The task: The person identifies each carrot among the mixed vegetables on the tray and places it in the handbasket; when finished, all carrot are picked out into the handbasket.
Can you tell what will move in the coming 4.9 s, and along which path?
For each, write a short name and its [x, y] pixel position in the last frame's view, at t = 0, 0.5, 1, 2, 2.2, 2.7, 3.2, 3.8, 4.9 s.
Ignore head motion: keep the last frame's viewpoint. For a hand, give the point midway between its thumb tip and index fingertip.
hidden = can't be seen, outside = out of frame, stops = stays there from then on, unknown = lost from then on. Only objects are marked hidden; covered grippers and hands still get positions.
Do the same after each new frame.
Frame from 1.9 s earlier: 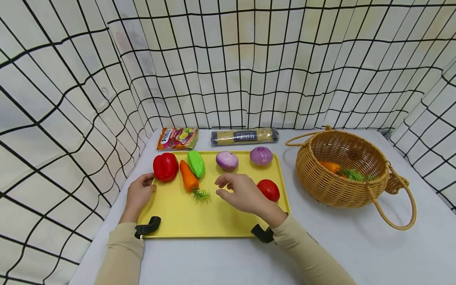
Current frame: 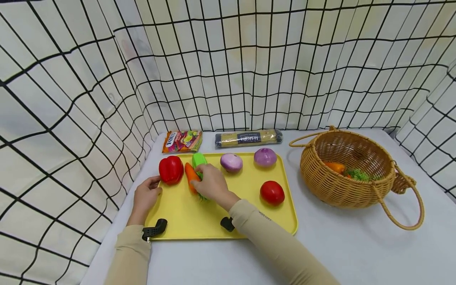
orange carrot with green leaves: [192, 177] [191, 177] [192, 181] [216, 174] [227, 165] [247, 155] [278, 139] [306, 132] [343, 140]
right hand: [185, 176] [181, 183] [183, 191] [208, 176] [220, 169] [242, 158] [274, 141] [304, 132] [347, 134]

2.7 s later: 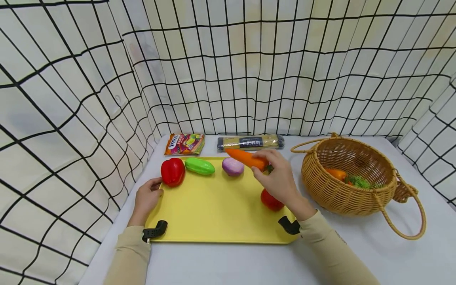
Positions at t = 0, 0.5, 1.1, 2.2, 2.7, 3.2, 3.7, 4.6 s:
orange carrot with green leaves: [249, 159] [280, 144] [308, 137] [345, 146] [350, 152] [340, 163] [339, 166] [337, 172]
right hand: [244, 162] [276, 146] [306, 138] [349, 140] [349, 145] [330, 156] stops

